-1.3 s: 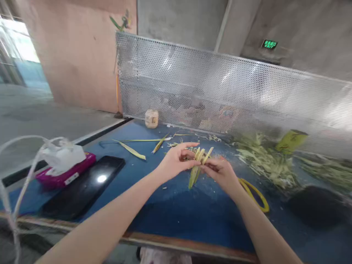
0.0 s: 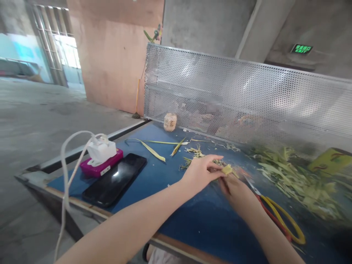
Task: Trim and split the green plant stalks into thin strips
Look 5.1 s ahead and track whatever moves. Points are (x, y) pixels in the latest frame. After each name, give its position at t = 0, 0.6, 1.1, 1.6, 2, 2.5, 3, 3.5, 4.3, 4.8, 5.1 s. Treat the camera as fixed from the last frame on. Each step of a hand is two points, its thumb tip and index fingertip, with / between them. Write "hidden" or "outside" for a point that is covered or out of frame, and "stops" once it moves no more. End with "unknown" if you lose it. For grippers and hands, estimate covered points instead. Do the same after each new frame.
bundle of green leaf strips: (227, 171) (226, 170) (215, 160) (223, 167) (231, 193) (237, 201) stops
left hand: (226, 175)/(224, 158) (225, 175)/(229, 157) (221, 159)/(217, 145) (226, 167)/(221, 149) (193, 130)/(188, 127) (213, 147)/(207, 141) (215, 154)/(211, 147) (216, 156)/(212, 148) (216, 158)/(214, 150) (218, 161)/(216, 154) (218, 163)/(217, 156)
right hand: (222, 178)/(215, 176) (221, 178)/(220, 186) (218, 179)/(215, 180) (227, 187)/(228, 190) (249, 210)/(253, 215) (306, 218)/(297, 211) (327, 219)/(314, 214) (309, 217)/(288, 199) (326, 208)/(316, 196) (338, 201)/(324, 190) (322, 241)/(302, 221)

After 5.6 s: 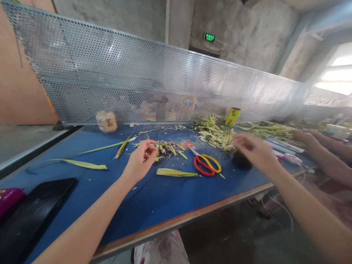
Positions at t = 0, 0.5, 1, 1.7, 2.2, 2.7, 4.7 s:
left hand: (157, 151)/(156, 144) (159, 152)/(159, 146) (161, 154)/(162, 150) (169, 161)/(171, 157) (179, 169)/(182, 162) (217, 169)/(222, 150) (150, 121)/(148, 119)
right hand: (235, 143)/(232, 139) (228, 104)/(229, 102) (229, 160)/(221, 155) (217, 152)/(212, 150) (227, 168)/(222, 170) (230, 165)/(226, 168) (238, 168)/(234, 171)

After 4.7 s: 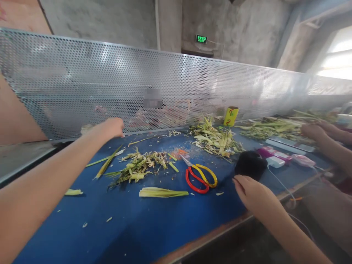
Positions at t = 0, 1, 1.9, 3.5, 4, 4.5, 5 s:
left hand: (132, 134)/(128, 132) (207, 195)/(209, 165) (118, 120)/(117, 109) (142, 156)/(142, 139) (40, 146)/(38, 136) (162, 176)/(164, 159) (154, 176)/(160, 149)
right hand: (237, 181)/(234, 184) (245, 169)/(240, 166) (205, 183)/(198, 181) (172, 161)/(172, 163) unknown

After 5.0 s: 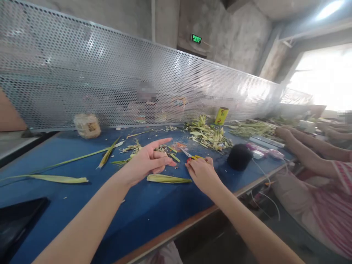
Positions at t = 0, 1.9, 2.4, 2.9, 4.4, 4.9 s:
left hand: (172, 158)/(170, 138) (198, 204)/(200, 181) (200, 206)/(200, 183) (198, 206)/(200, 184) (184, 181)/(192, 177) (183, 186)/(191, 181)

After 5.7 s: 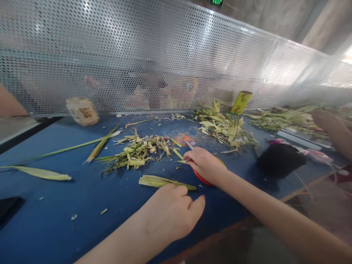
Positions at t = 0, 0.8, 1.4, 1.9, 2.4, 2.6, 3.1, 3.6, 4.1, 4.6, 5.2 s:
bundle of green leaf strips: (166, 183) (166, 183) (166, 183) (166, 183) (166, 183) (166, 183) (166, 184) (161, 188) (161, 191) (161, 191) (166, 176)
small green stalk piece: (182, 161) (173, 182) (174, 181) (173, 172) (167, 177) (171, 169) (174, 168) (164, 174) (171, 167) (202, 151) hidden
left hand: (193, 202)/(199, 199) (204, 255)/(217, 241) (205, 260)/(218, 246) (207, 256)/(217, 245) (203, 261)/(219, 245) (203, 252)/(219, 241) (205, 221)/(208, 217) (202, 219)/(201, 220) (201, 220)/(203, 221) (205, 226)/(208, 225) (215, 244)/(205, 253)
right hand: (189, 161)/(185, 162) (178, 182)/(175, 183) (184, 172)/(178, 169) (181, 173)/(175, 173) (174, 176)/(172, 181) (180, 167)/(176, 168) (182, 168)/(177, 165) (171, 172)/(167, 174) (180, 165)/(176, 167) (208, 154)/(205, 152) (194, 170)/(189, 171)

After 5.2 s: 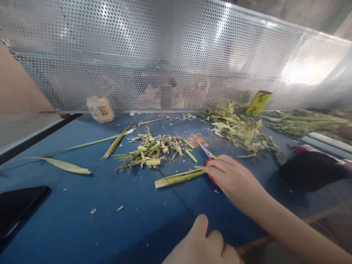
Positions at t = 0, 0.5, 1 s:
left hand: (237, 257)/outside (233, 256)/(229, 262) (239, 261)/(229, 253)
right hand: (211, 173)/(204, 173) (202, 172)/(204, 178) (207, 158)/(206, 162)

